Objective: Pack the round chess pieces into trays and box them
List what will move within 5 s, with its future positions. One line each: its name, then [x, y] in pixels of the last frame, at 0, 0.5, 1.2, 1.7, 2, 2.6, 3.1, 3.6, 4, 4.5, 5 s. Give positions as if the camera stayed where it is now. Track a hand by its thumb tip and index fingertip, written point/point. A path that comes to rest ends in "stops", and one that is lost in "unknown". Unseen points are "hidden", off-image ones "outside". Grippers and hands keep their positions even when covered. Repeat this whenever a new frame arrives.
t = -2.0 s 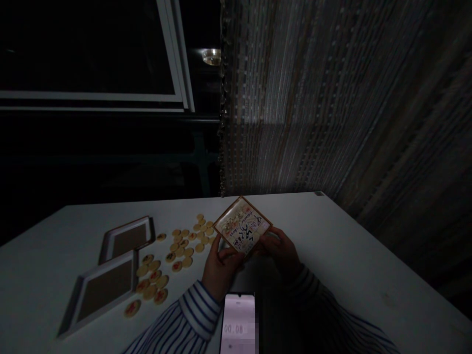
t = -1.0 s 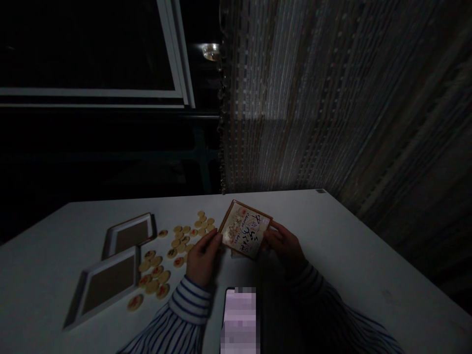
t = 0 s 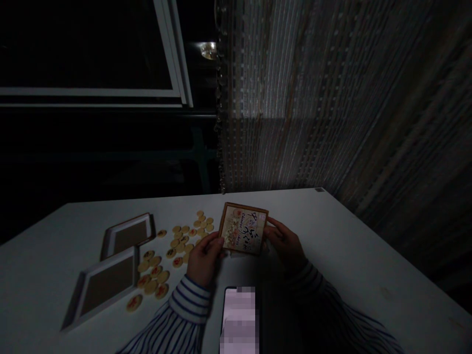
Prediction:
printed Chinese chess box lid: [244, 229] [237, 222] [236, 222] [238, 222] [239, 223] [242, 228] [242, 230] [240, 221] [238, 217] stops

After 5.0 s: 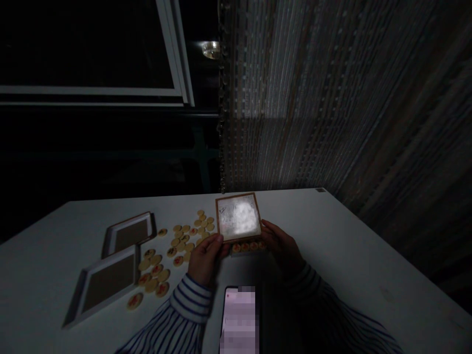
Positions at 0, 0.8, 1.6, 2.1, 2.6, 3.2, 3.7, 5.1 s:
printed Chinese chess box lid: [238, 217] [237, 219] [239, 223] [240, 224] [241, 225] [241, 228] [240, 232] [244, 210]
left hand: [224, 237]/[222, 235] [221, 235]/[222, 240] [221, 234]/[222, 242] [219, 235]/[224, 236] [223, 237]/[214, 223] [223, 243]/[220, 226] [222, 240]/[220, 226] [224, 197]/[224, 193]
right hand: [263, 234]/[259, 220] [260, 242]/[257, 221] [260, 243]/[256, 232] [262, 241]/[259, 231] [262, 239]/[262, 231] [266, 242]/[262, 232] [268, 241]/[263, 224] [263, 199]/[257, 191]

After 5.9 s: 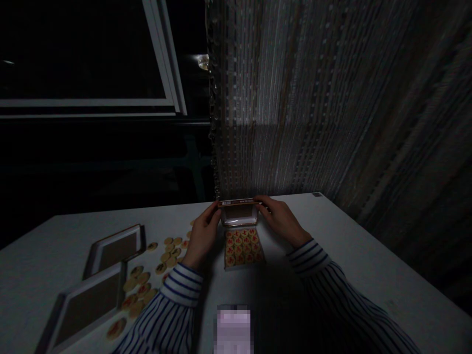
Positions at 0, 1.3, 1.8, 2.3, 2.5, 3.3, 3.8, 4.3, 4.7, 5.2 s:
printed Chinese chess box lid: [239, 213] [241, 218] [240, 219] [241, 220] [241, 219] [241, 220] [242, 219] [242, 221] [242, 223] [243, 227]
left hand: [221, 211]/[219, 200] [222, 215]/[223, 206] [224, 216]/[223, 207] [224, 217]/[225, 209] [224, 217]/[225, 210] [224, 218]/[225, 211] [224, 220]/[225, 213] [225, 224]/[228, 217] [226, 225]/[229, 219] [228, 230]/[229, 223]
right hand: [260, 206]/[253, 199] [260, 211]/[252, 207] [260, 213]/[253, 208] [262, 215]/[253, 211] [262, 215]/[253, 211] [260, 218]/[253, 213] [257, 219]/[252, 214] [258, 220]/[253, 215] [259, 223]/[253, 217] [262, 228]/[255, 220]

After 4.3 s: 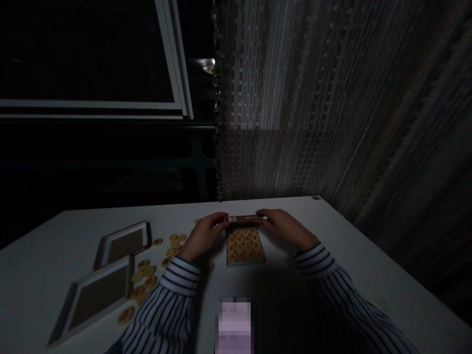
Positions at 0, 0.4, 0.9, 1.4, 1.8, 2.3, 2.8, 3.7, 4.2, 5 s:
printed Chinese chess box lid: [244, 220] [244, 221] [245, 226] [244, 230] [245, 233] [244, 235] [244, 236] stops
left hand: [228, 222]/[231, 216] [229, 223]/[232, 218] [231, 228]/[232, 221] [229, 233]/[231, 224] [230, 238]/[231, 227] [228, 241]/[232, 230] [228, 246]/[230, 233] [228, 250]/[230, 237] [229, 253]/[233, 239] [229, 256]/[231, 241]
right hand: [259, 220]/[255, 215] [260, 222]/[255, 217] [263, 227]/[256, 220] [264, 231]/[258, 223] [265, 235]/[258, 225] [265, 238]/[258, 230] [265, 242]/[257, 233] [265, 246]/[259, 237] [265, 248]/[260, 239] [265, 252]/[261, 242]

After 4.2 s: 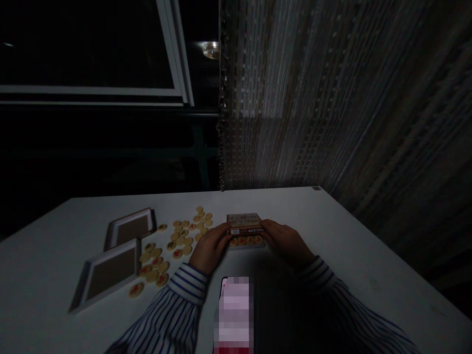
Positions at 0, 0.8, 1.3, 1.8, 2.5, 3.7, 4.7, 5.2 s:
left hand: [230, 236]/[234, 224] [231, 240]/[233, 227] [231, 242]/[233, 231] [231, 244]/[235, 234] [230, 246]/[234, 238] [233, 248]/[236, 236] stops
right hand: [265, 233]/[260, 225] [265, 237]/[261, 228] [265, 239]/[261, 231] [266, 241]/[261, 232] [265, 243]/[262, 238] [266, 244]/[260, 234] [266, 244]/[261, 240] [264, 246]/[259, 239]

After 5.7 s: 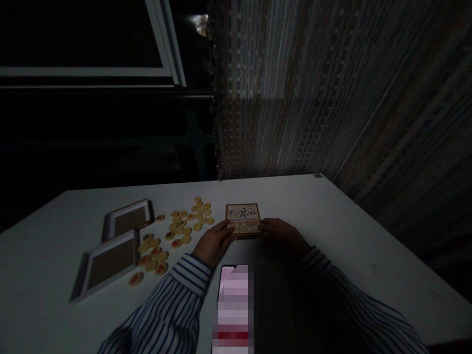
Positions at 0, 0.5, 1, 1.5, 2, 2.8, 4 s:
left hand: [233, 237]/[236, 228] [233, 237]/[236, 229] [236, 237]/[236, 227] [236, 237]/[236, 227] [235, 237]/[236, 226] [237, 218]/[239, 211] [242, 214]/[242, 204]

